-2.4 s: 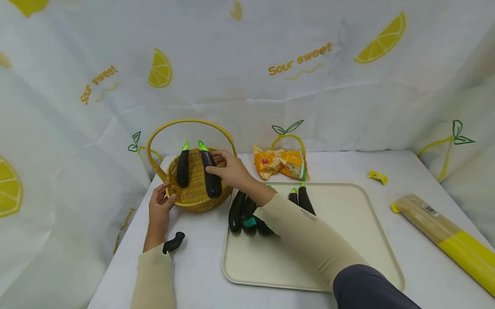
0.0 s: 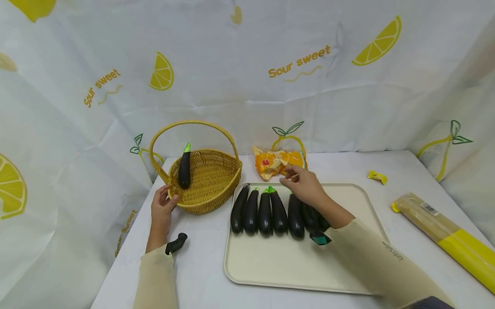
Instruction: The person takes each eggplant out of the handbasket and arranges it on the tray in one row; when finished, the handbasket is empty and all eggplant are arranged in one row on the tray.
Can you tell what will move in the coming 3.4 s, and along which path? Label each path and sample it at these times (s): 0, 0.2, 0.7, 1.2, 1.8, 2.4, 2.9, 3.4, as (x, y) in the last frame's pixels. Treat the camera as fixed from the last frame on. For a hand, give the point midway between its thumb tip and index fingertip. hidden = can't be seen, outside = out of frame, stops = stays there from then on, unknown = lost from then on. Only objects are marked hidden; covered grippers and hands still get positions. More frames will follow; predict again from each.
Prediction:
dark purple eggplant with green stem: (185, 168) (185, 168) (185, 168) (185, 168) (181, 178) (207, 169) (245, 172) (300, 176)
right hand: (287, 175) (253, 173) (199, 165) (187, 163) (183, 170) (208, 160) (246, 164) (301, 165)

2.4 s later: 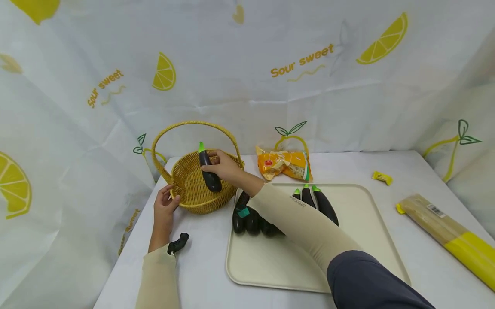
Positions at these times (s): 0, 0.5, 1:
dark purple eggplant with green stem: (209, 169) (246, 173) (303, 176)
right hand: (209, 160) (248, 165) (303, 166)

